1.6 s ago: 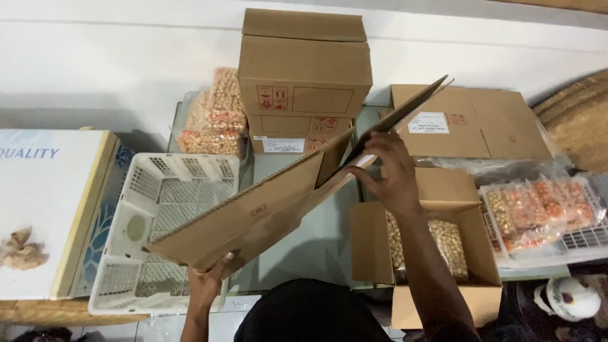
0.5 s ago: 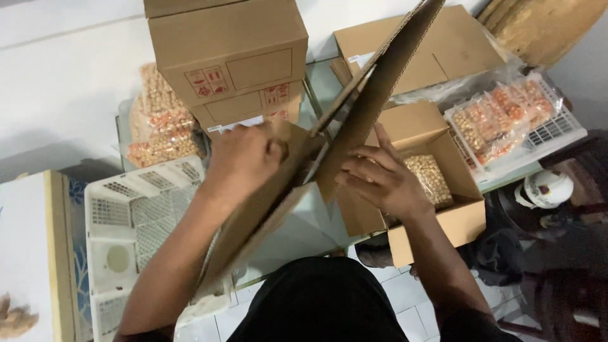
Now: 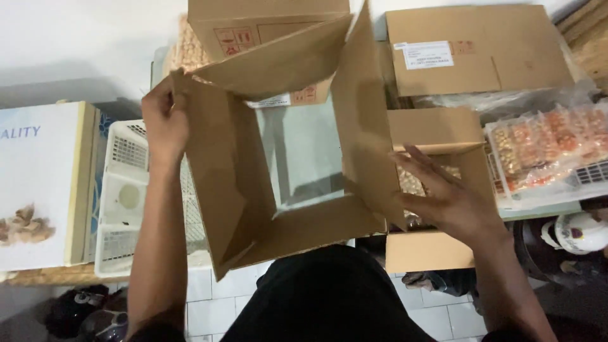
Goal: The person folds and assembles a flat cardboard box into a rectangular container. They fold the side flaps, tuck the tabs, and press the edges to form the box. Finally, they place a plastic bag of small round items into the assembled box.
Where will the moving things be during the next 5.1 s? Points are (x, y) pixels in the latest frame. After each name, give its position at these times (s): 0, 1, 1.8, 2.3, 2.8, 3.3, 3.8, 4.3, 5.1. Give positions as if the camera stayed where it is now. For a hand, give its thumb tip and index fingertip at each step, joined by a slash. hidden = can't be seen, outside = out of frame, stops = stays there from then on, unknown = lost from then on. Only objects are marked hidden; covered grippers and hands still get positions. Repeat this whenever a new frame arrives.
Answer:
brown folding cardboard box: (290, 152) (285, 190) (285, 190) (295, 188) (286, 183) (278, 180) (277, 186) (265, 183) (281, 192)
left hand: (181, 80)/(183, 103) (208, 132)/(198, 135) (249, 130)/(246, 135) (262, 166)/(272, 160) (224, 128)/(215, 101) (213, 146)/(200, 105) (207, 145)/(190, 109) (205, 151)/(185, 109) (277, 167)/(279, 135)
right hand: (396, 196)/(390, 155) (316, 170)/(321, 120) (329, 165)/(336, 123) (331, 167)/(339, 126) (340, 156)/(339, 133) (333, 162)/(341, 119) (307, 155)/(284, 128) (288, 243)/(289, 222) (313, 226)/(317, 202)

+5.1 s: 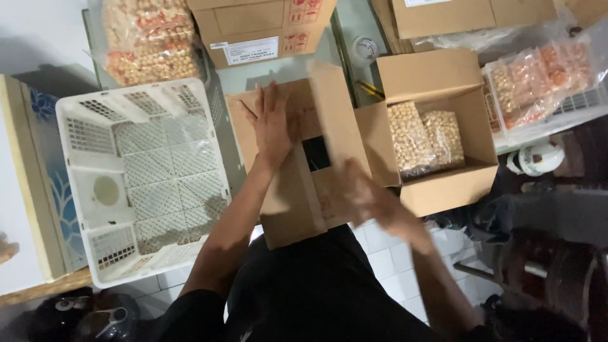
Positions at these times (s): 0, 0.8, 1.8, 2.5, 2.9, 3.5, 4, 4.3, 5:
brown folding cardboard box: (304, 160) (323, 145) (317, 162) (324, 144) (319, 145) (304, 142) (311, 139) (315, 139) (336, 144)
left hand: (289, 132)/(287, 94) (317, 154)/(314, 144) (255, 152)/(256, 162) (273, 131)/(258, 145) (285, 118)/(267, 133) (313, 132)/(299, 85) (315, 109)/(314, 78) (315, 106)/(319, 67) (335, 101)/(334, 66)
right hand: (353, 192)/(348, 166) (415, 161)/(420, 127) (319, 199)/(325, 184) (321, 207)/(314, 151) (349, 231)/(351, 228) (375, 178)/(379, 152) (391, 160)/(389, 110) (391, 161)/(381, 106) (351, 54)/outside

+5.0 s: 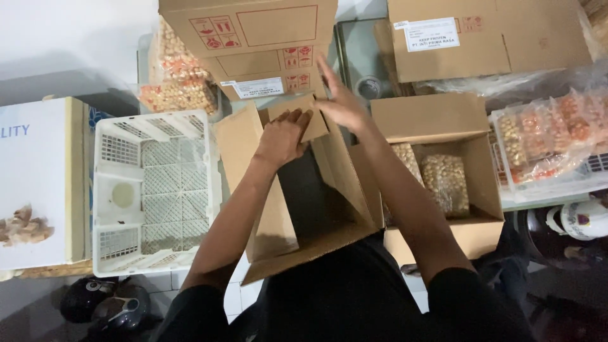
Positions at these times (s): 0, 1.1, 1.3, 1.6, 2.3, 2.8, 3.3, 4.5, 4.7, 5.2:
brown folding cardboard box: (299, 182) (301, 176) (299, 176) (293, 185) (288, 183) (283, 174) (290, 174) (291, 147) (283, 159) (279, 172)
left hand: (308, 143)/(308, 112) (286, 95)/(284, 103) (290, 94)/(293, 97) (295, 103)/(303, 95) (313, 144)/(318, 142) (283, 141)/(241, 109) (286, 160)/(240, 129) (259, 239)/(231, 199) (243, 215)/(209, 184) (255, 238)/(223, 205)
right hand: (314, 105)/(320, 53) (332, 118)/(308, 81) (315, 128)/(294, 92) (278, 155)/(281, 118) (324, 264)/(318, 250) (328, 223)/(321, 219) (327, 203)/(339, 187) (355, 220)/(366, 218) (339, 208)/(354, 185) (347, 220)/(358, 193)

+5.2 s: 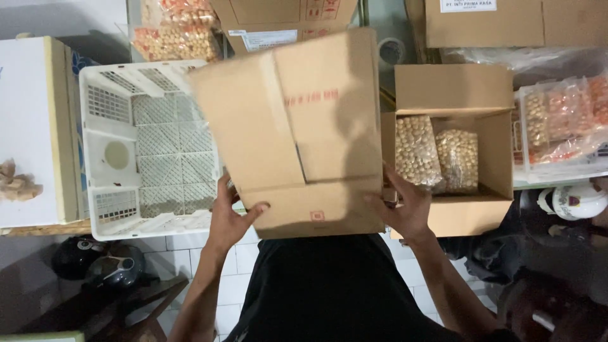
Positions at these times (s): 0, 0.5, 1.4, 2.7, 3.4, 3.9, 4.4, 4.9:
brown folding cardboard box: (299, 138) (285, 151) (298, 153) (299, 136) (301, 140) (315, 134) (308, 128) (294, 113)
left hand: (269, 207)/(234, 170) (262, 196)/(241, 168) (249, 138)/(249, 121) (289, 154)/(265, 127) (303, 163)/(263, 126) (222, 181)/(225, 152) (212, 162)/(209, 156) (213, 132)/(206, 125)
right hand: (370, 193)/(386, 166) (353, 172)/(364, 144) (341, 106)/(338, 112) (323, 155)/(348, 121) (302, 173)/(321, 121) (407, 171)/(410, 135) (428, 146)/(427, 137) (404, 116)/(395, 113)

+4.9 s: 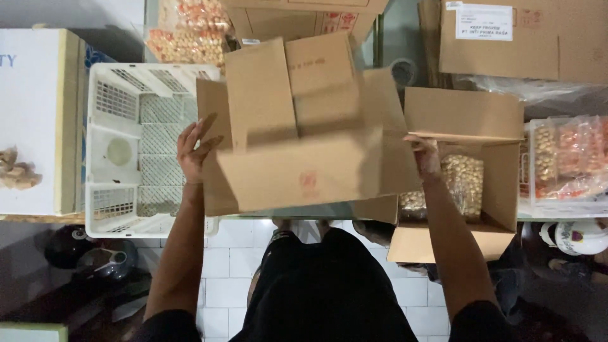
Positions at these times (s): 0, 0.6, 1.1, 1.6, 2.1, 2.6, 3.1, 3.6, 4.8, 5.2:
brown folding cardboard box: (302, 128) (307, 130) (307, 129) (300, 134) (298, 131) (300, 127) (302, 124) (299, 123) (295, 118) (301, 121)
left hand: (218, 141)/(212, 134) (212, 148)/(229, 122) (321, 154)/(295, 97) (307, 148)/(287, 91) (293, 145)/(282, 89) (296, 139)/(293, 96) (304, 143)/(292, 98) (272, 128)/(263, 88) (258, 126)/(255, 90) (259, 127)/(256, 92)
right hand: (413, 141)/(403, 136) (392, 153)/(398, 143) (323, 141)/(330, 95) (355, 226)/(329, 172) (330, 186)/(326, 180) (303, 158)/(298, 131) (302, 146)/(307, 135) (327, 102)/(333, 77) (300, 191)/(293, 172) (300, 150)/(296, 139)

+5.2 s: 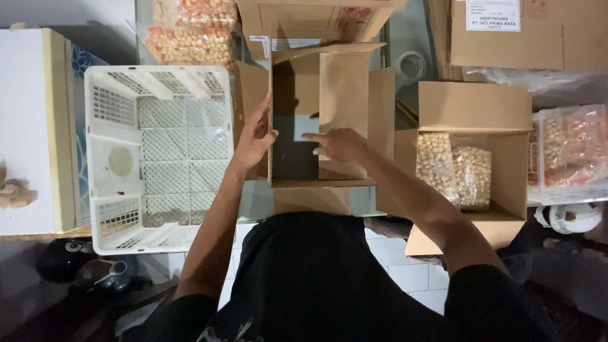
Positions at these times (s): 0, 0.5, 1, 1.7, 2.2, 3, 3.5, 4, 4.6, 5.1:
brown folding cardboard box: (318, 122) (317, 117) (327, 116) (330, 116) (328, 117) (329, 114) (328, 112) (329, 110) (330, 109) (333, 107)
left hand: (278, 131)/(273, 94) (279, 132)/(272, 93) (277, 136)/(271, 97) (279, 135)/(274, 99) (281, 135)/(274, 100) (292, 134)/(285, 98) (292, 135)/(287, 101) (295, 129)/(289, 103) (296, 81)/(282, 65) (307, 73)/(295, 42)
right hand: (317, 151)/(310, 140) (348, 145)/(353, 145) (384, 140)/(375, 133) (380, 187)/(379, 145) (372, 172)/(375, 153) (368, 167)/(376, 138) (368, 160)/(375, 141) (368, 161)/(364, 155) (368, 162)/(368, 159) (370, 162)/(371, 157)

